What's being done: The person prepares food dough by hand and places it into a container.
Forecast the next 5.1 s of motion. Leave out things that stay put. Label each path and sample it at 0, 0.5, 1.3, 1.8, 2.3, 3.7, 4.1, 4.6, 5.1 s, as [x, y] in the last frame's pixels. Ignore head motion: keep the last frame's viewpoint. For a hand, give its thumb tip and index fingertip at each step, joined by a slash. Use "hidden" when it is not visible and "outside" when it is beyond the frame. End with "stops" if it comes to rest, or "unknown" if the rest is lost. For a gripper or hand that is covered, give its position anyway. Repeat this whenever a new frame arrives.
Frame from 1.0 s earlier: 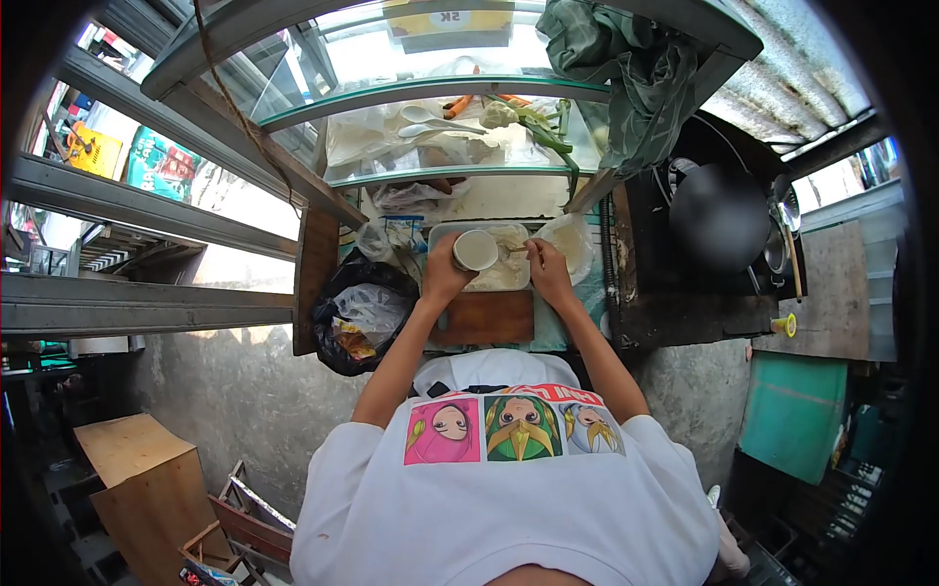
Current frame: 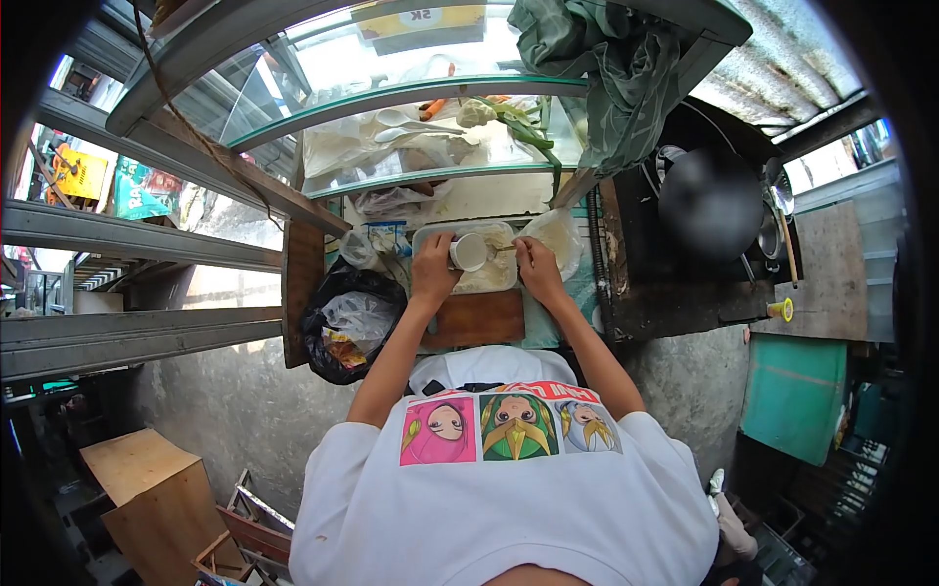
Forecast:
small white cup: [469, 252] [468, 251] [484, 190] stops
metal spoon: [503, 248] [503, 248] [503, 243] [497, 248] [483, 249] [496, 274] [506, 261] [508, 266] [459, 270]
left hand: [460, 266]/[454, 236] [450, 260]/[451, 232] [501, 201]/[476, 176] [455, 221]/[441, 204] [420, 266]/[413, 270] [424, 269]/[416, 269] [426, 273]/[419, 270] [423, 273]/[417, 270] [432, 271]/[421, 269]
right hand: [519, 242]/[517, 241] [520, 241]/[517, 240] [519, 247]/[516, 244] [517, 262]/[516, 261] [507, 257]/[506, 252] [518, 284]/[518, 288] [523, 280]/[522, 281] [525, 277]/[523, 278] [482, 287]/[475, 280]

